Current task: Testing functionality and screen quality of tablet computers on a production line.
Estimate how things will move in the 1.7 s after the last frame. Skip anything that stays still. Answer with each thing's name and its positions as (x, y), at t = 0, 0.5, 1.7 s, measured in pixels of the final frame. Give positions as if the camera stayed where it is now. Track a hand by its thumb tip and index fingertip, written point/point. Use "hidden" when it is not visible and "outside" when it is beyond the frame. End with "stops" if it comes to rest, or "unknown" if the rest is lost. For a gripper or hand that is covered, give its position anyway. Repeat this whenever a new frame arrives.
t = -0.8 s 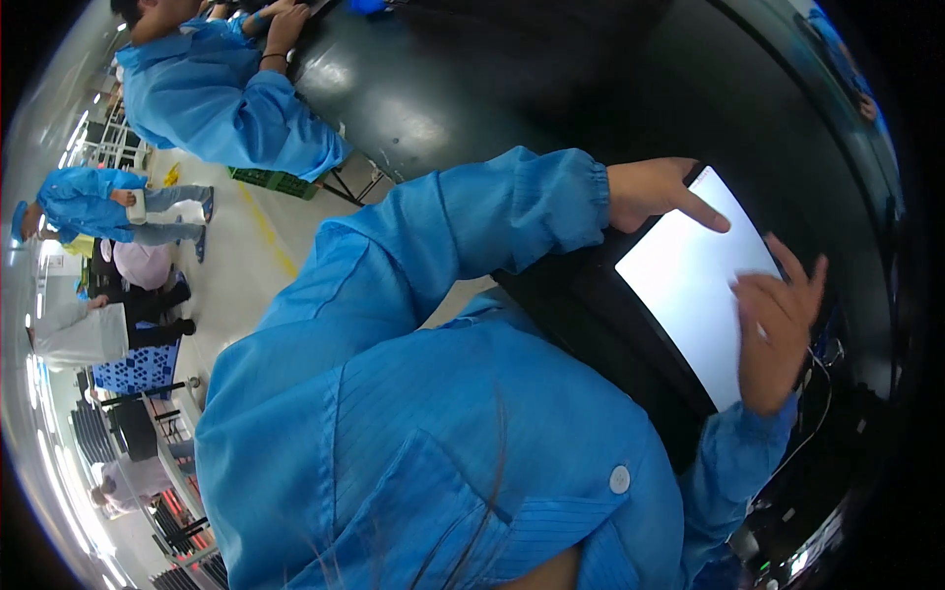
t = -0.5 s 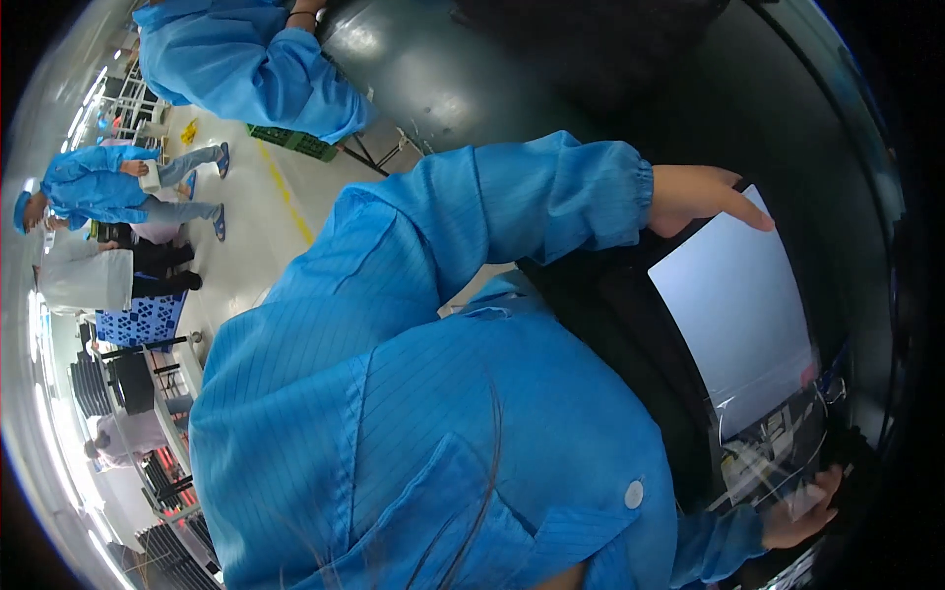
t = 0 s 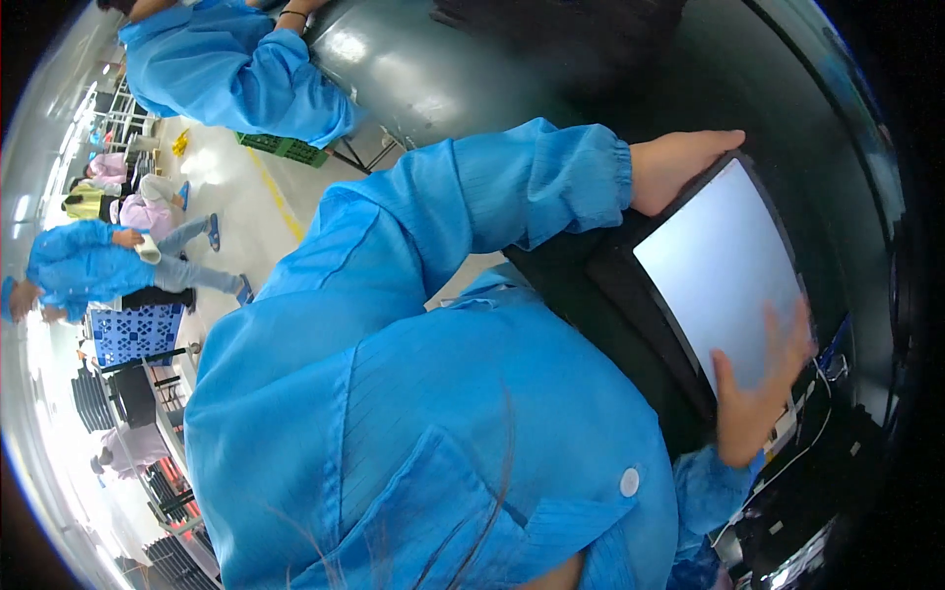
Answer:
black tablet computer: (723, 274) (735, 296) (726, 277)
right hand: (744, 344)/(760, 311) (806, 383)/(812, 368) (810, 357)/(819, 350)

